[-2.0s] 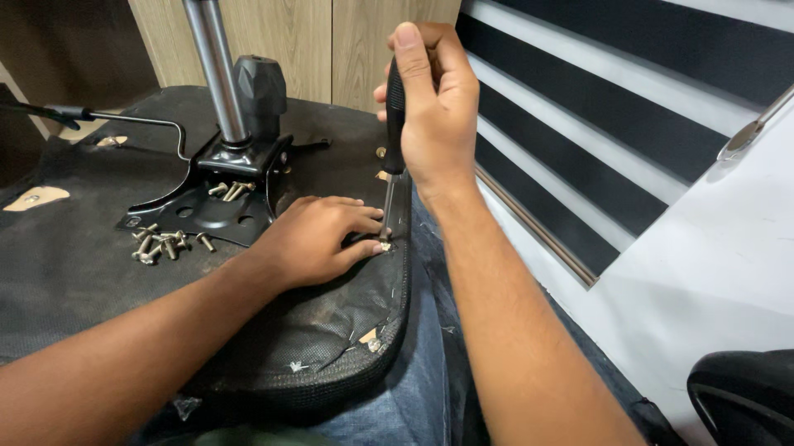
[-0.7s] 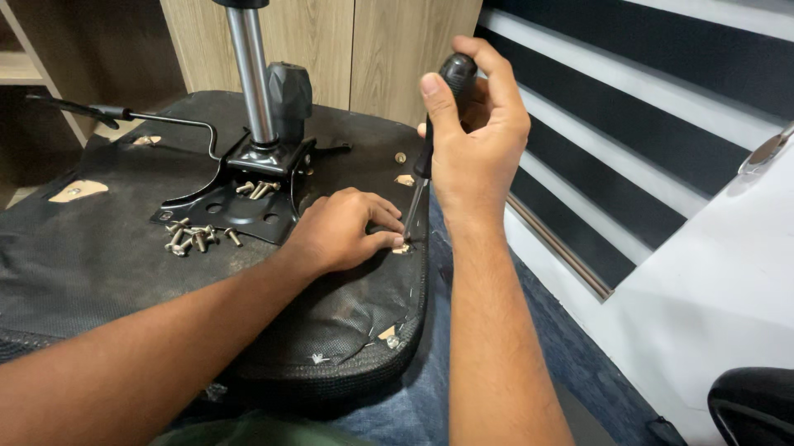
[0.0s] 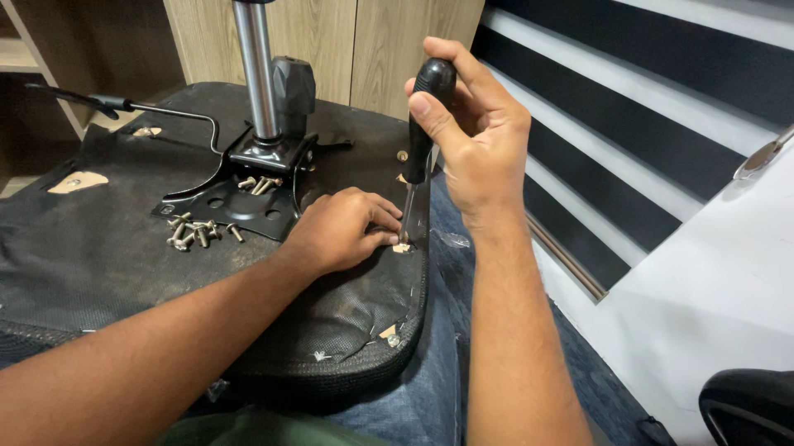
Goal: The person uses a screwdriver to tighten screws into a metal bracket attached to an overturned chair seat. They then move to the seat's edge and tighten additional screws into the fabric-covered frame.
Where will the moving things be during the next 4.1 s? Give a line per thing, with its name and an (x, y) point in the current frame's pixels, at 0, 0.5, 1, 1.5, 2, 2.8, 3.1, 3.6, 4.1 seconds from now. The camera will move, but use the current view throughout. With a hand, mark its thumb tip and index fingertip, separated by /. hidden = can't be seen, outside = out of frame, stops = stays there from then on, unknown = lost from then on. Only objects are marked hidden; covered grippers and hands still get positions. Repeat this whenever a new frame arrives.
black-handled screwdriver: (421, 147) (417, 146) (442, 146) (440, 146) (435, 146) (450, 145) (440, 148) (439, 147) (430, 146)
left hand: (394, 241)/(397, 233) (393, 242)/(396, 234) (390, 240)/(397, 233) (389, 243)/(396, 235) (388, 243)/(396, 237) (357, 226)/(351, 196) (354, 235)/(348, 197) stops
right hand: (412, 97)/(433, 43) (385, 95)/(428, 44) (425, 99)/(461, 54) (427, 92)/(474, 56) (422, 96)/(465, 51) (449, 87)/(481, 48) (426, 95)/(484, 62) (424, 105)/(461, 51) (411, 95)/(457, 48)

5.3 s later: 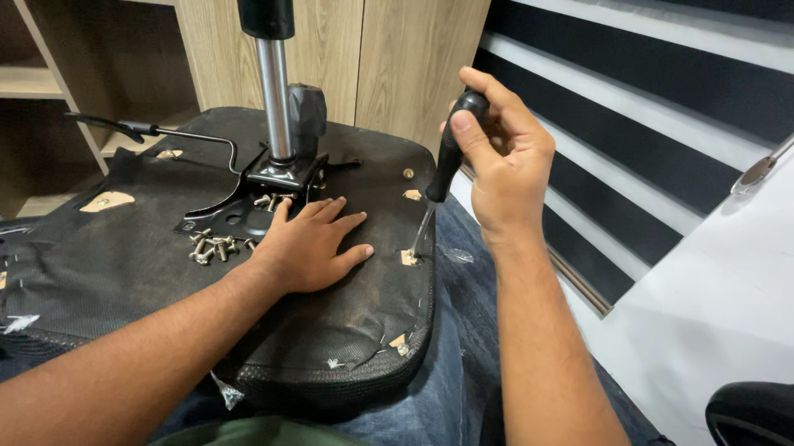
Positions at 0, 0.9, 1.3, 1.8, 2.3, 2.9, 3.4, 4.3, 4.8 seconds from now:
right hand: (449, 113)/(463, 77) (455, 94)/(465, 84) (480, 98)/(472, 76) (480, 88)/(465, 74) (471, 84)/(462, 72) (473, 83)/(461, 71) (464, 78)/(460, 71) (474, 67)/(455, 70) (486, 72)/(453, 71)

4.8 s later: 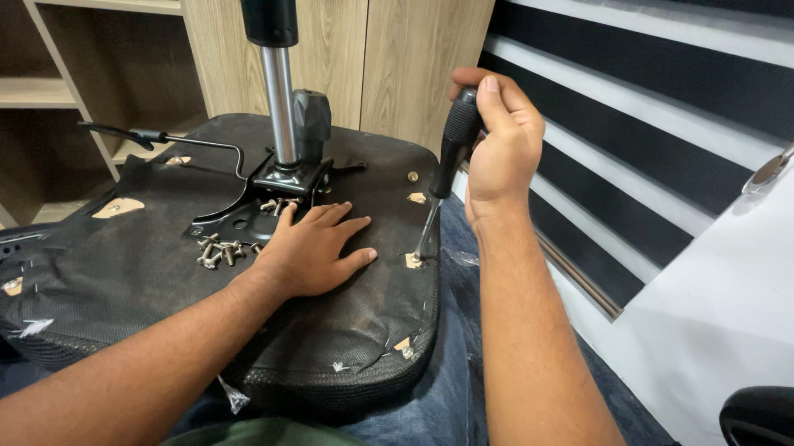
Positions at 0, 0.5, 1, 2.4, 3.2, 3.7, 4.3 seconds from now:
right hand: (487, 77)/(454, 77) (465, 73)/(444, 73) (468, 71)/(452, 77) (463, 69)/(439, 78) (446, 72)/(441, 79) (434, 81)/(438, 79) (436, 85)/(434, 78)

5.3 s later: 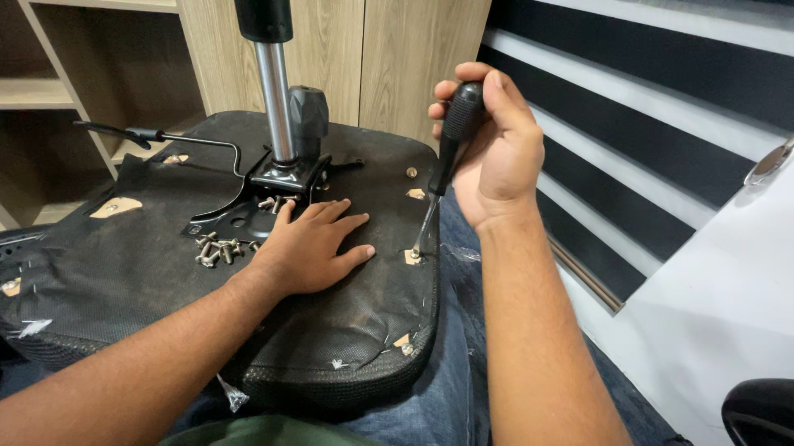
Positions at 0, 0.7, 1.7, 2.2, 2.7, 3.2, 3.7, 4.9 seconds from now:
right hand: (491, 75)/(462, 75) (471, 74)/(453, 73) (477, 77)/(456, 79) (467, 76)/(450, 72) (459, 72)/(446, 70) (447, 65)/(436, 71) (445, 65)/(430, 75) (472, 66)/(452, 72)

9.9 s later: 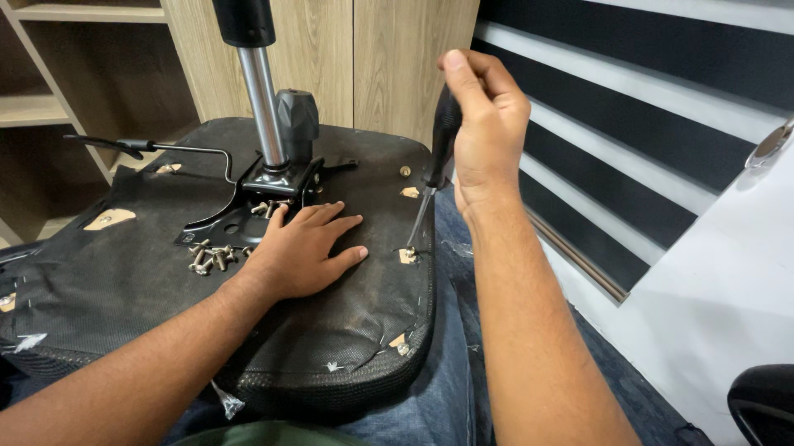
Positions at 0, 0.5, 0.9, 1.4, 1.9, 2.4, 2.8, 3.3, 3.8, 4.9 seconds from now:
right hand: (456, 62)/(439, 67) (452, 61)/(443, 62) (476, 57)/(442, 64) (494, 59)/(456, 60) (481, 55)/(442, 67) (477, 54)/(446, 65) (452, 57)/(439, 64) (445, 57)/(426, 64) (460, 56)/(428, 59) (465, 57)/(435, 63)

